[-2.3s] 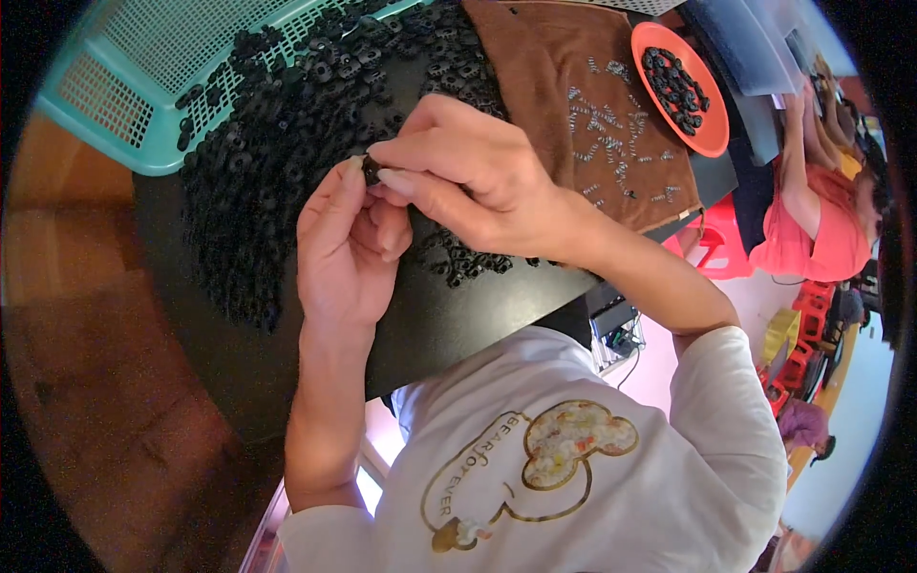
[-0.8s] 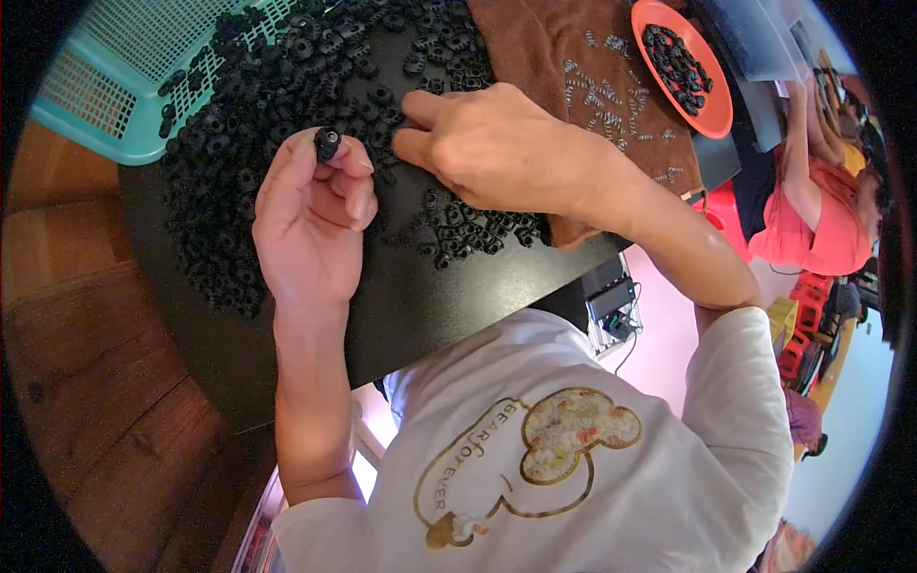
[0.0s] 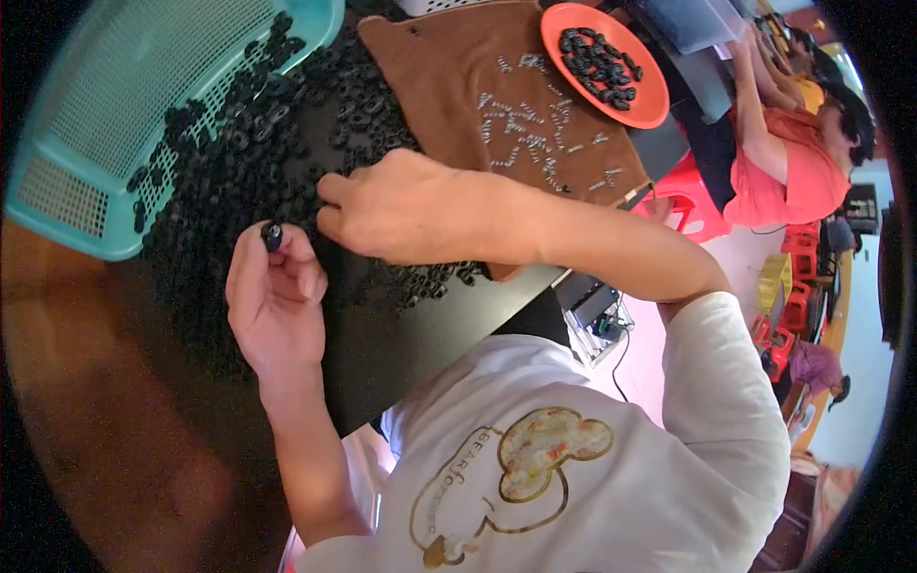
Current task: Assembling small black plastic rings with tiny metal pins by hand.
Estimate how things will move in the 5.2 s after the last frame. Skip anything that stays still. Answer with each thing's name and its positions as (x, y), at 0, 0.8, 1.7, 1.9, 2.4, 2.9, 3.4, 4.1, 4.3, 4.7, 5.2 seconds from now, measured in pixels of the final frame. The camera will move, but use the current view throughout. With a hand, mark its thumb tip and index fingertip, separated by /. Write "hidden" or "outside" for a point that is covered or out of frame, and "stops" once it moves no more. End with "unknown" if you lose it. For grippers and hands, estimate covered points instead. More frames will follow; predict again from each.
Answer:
black plastic ring housing: (272, 236) (291, 226) (311, 225) (315, 227) (330, 230) (352, 239) (357, 246) (356, 249) (344, 237) (348, 231) (368, 268)
small black plastic insert: hidden (332, 189) (310, 216) (313, 220) (324, 221) (345, 231) (354, 240) (349, 241) (336, 229) hidden hidden
tiny metal spring: (274, 231) (294, 220) hidden hidden hidden hidden hidden hidden hidden hidden hidden
left hand: (248, 238)/(280, 235) (269, 233)/(297, 230) (286, 231)/(312, 226) (290, 232)/(315, 226) (307, 233)/(336, 234) (336, 242)/(362, 249) (339, 245)/(362, 254) (342, 247)/(362, 252) (327, 240)/(352, 241) (337, 247)/(366, 253) (344, 263)/(373, 262)
right hand: (368, 234)/(359, 218) (347, 199)/(352, 188) (320, 211)/(328, 212) (324, 213)/(332, 216) (336, 214)/(342, 217) (359, 225)/(368, 227) (367, 234)/(377, 238) (358, 238)/(369, 242) (342, 223)/(357, 229) (356, 266)/(384, 231) (382, 292)/(394, 246)

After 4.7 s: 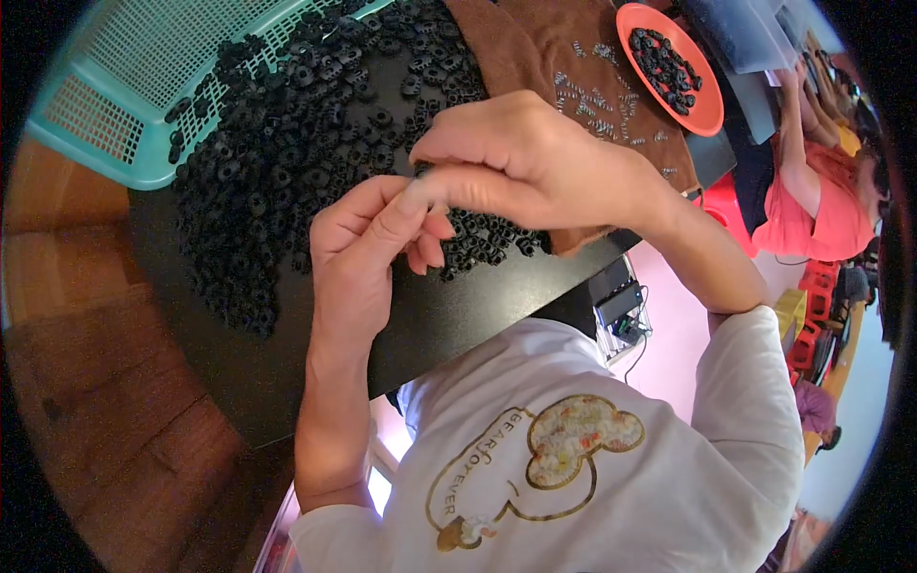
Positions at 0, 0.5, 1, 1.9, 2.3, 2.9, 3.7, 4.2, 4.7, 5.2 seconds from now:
black plastic ring housing: (424, 175) (438, 217) (439, 203) hidden hidden hidden hidden hidden hidden hidden
black plastic ring housing: hidden hidden hidden hidden hidden hidden (387, 188) (378, 192) (356, 178) (365, 169)
left hand: (409, 191)/(435, 203) (414, 208)/(443, 214) (415, 200)/(446, 205) (354, 181)/(398, 188) (288, 174)/(337, 177) (306, 171)/(348, 172) (347, 174)/(391, 194) (351, 184)/(382, 192) (327, 174)/(364, 187) (334, 168)/(370, 172)
right hand: (434, 210)/(462, 181) (450, 245)/(471, 198) (454, 240)/(484, 195) (709, 69)/(710, 57) (516, 90)/(498, 69) (400, 103)/(404, 89) (442, 234)/(450, 213) (611, 93)/(596, 81) (591, 86)/(587, 76) (376, 152)/(373, 142)

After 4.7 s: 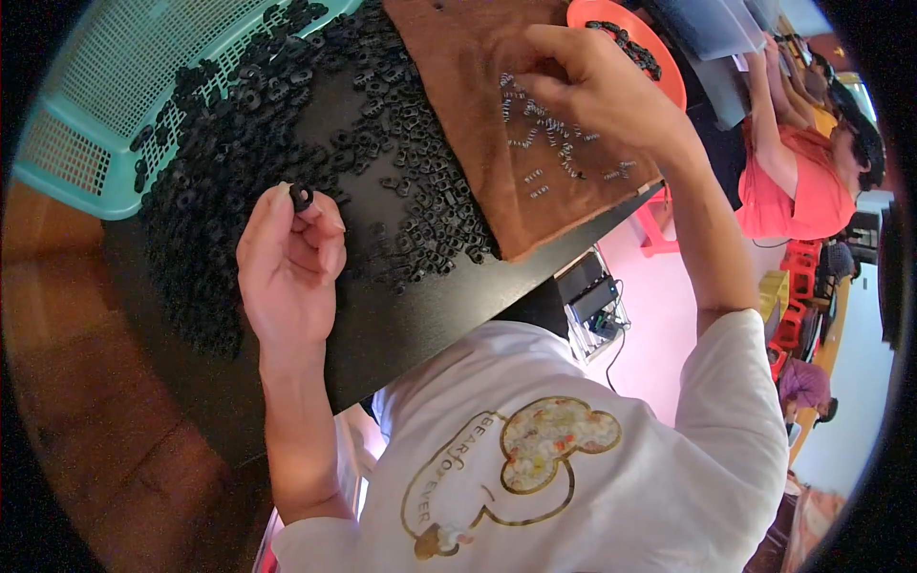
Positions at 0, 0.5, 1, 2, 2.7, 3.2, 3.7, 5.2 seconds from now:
black plastic ring housing: (299, 198) (308, 189) (312, 191) (276, 196) (281, 193) (295, 189) (313, 193) (342, 201)
tiny metal spring: hidden (302, 183) (313, 189) (277, 191) (283, 189) (297, 185) (315, 191) hidden
small black plastic insert: hidden hidden hidden hidden hidden hidden (315, 155) (338, 190)
left hand: (272, 196)/(307, 206) (279, 189)/(312, 191) (284, 190)/(314, 193) (253, 201)/(286, 202) (259, 197)/(292, 201) (270, 189)/(303, 192) (287, 193)/(322, 196) (319, 201)/(349, 207)
right hand: (534, 84)/(531, 74) (310, 174)/(309, 163) (321, 216)/(313, 183) (376, 136)/(367, 128) (386, 141)/(376, 132) (355, 163)/(353, 150) (344, 158)/(334, 150) (355, 186)/(356, 188)

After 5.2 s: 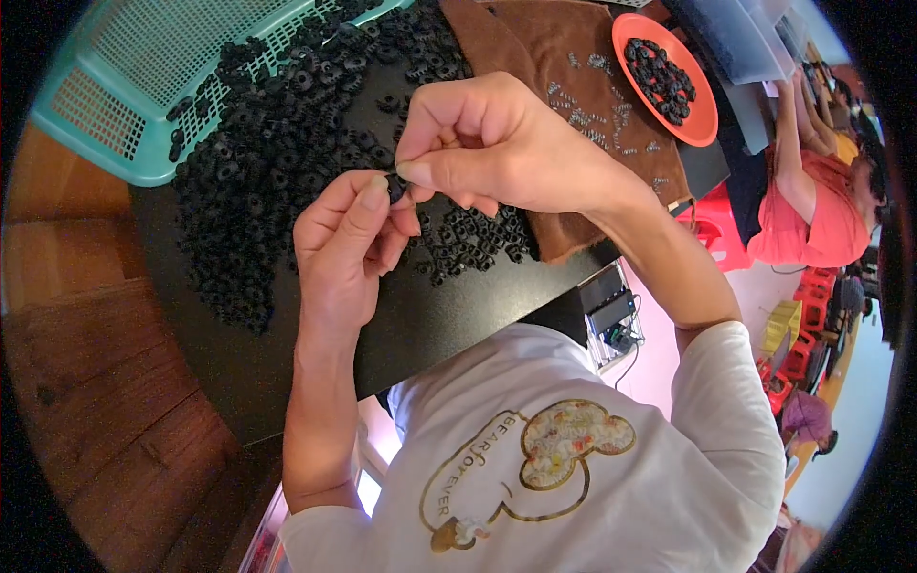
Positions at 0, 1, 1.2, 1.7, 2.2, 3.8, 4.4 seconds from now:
black plastic ring housing: (396, 188) (397, 188) (408, 190) (406, 187) (406, 188) (411, 194) (421, 201)
small black plastic insert: (397, 175) (401, 178) (410, 179) (413, 170) (414, 176) (410, 185) (414, 189)
left hand: (372, 184)/(401, 194) (378, 187)/(406, 194) (391, 190)/(413, 199) (386, 182)/(413, 200) (379, 182)/(410, 199) (397, 195)/(413, 191) (407, 199)/(428, 216)
right hand: (415, 173)/(415, 175) (422, 185)/(428, 181) (430, 188)/(436, 188) (436, 171)/(439, 170) (433, 176)/(436, 175) (421, 186)/(430, 199) (423, 188)/(436, 195)

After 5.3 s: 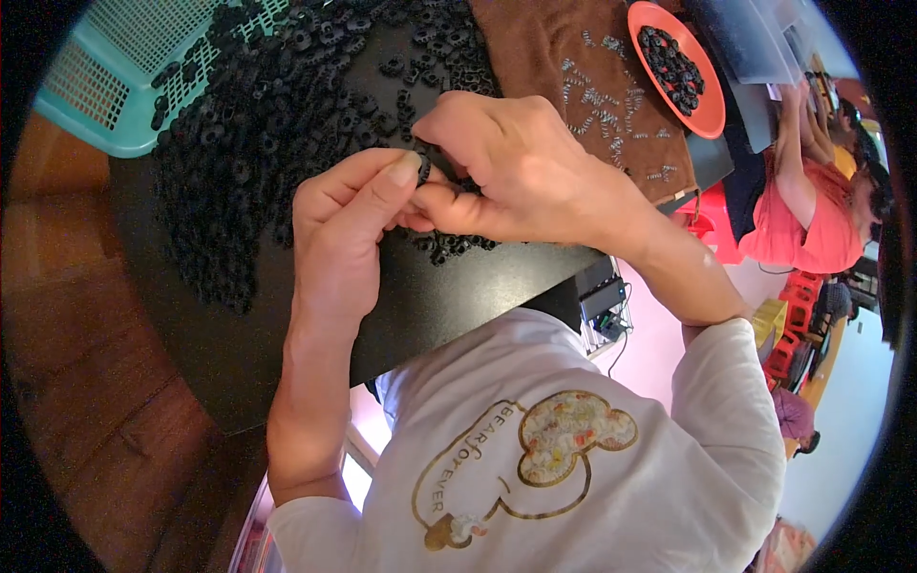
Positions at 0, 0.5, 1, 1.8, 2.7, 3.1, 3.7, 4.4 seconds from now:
black plastic ring housing: (423, 168) (414, 156) (555, 109) hidden hidden hidden hidden hidden
black plastic ring housing: hidden hidden hidden hidden (400, 118) (380, 141) (397, 159) (381, 155)
left hand: (402, 165)/(430, 167) (392, 152)/(420, 154) (398, 161)/(439, 167) (353, 138)/(401, 155) (339, 129)/(371, 135) (351, 134)/(393, 137) (367, 147)/(403, 169) (353, 146)/(386, 162)
right hand: (430, 191)/(462, 156) (424, 181)/(449, 145) (565, 133)/(589, 109) (527, 54)/(526, 40) (428, 144)/(423, 106) (435, 159)/(420, 121) (617, 37)/(612, 28) (601, 73)/(594, 58)

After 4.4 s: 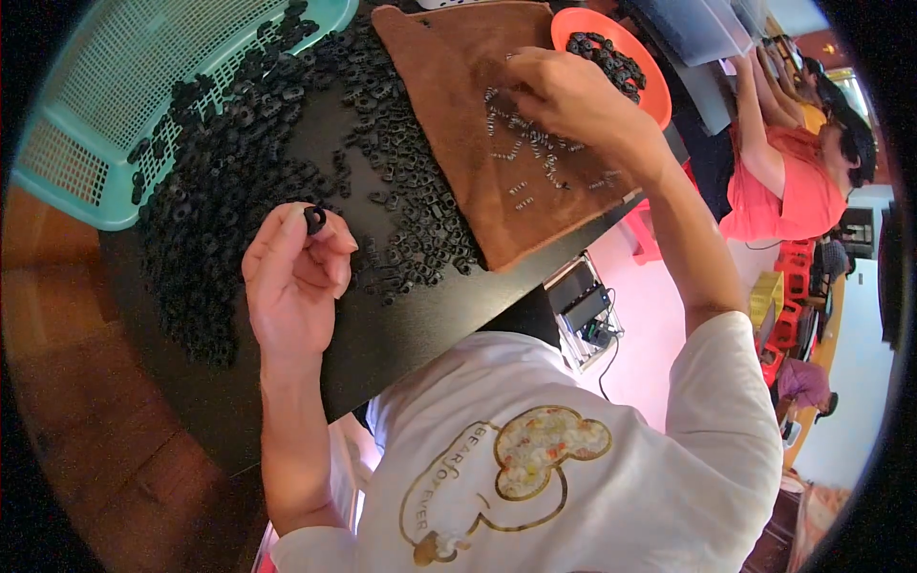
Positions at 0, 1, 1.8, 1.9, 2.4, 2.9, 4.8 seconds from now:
black plastic ring housing: (314, 219) (305, 209) (288, 204) (267, 209) (261, 210) (270, 205) (314, 188)
tiny metal spring: hidden (299, 206) (291, 200) (268, 204) (264, 205) (273, 200) hidden
left hand: (289, 215)/(319, 224) (275, 208)/(315, 214) (261, 204)/(300, 218) (245, 209)/(282, 221) (239, 213)/(274, 220) (247, 206)/(280, 216) (292, 192)/(335, 199)
right hand: (522, 93)/(513, 79) (309, 203)/(325, 196) (315, 190)/(327, 183) (347, 158)/(352, 150) (367, 152)/(358, 145) (344, 157)/(345, 143) (341, 179)/(335, 174)

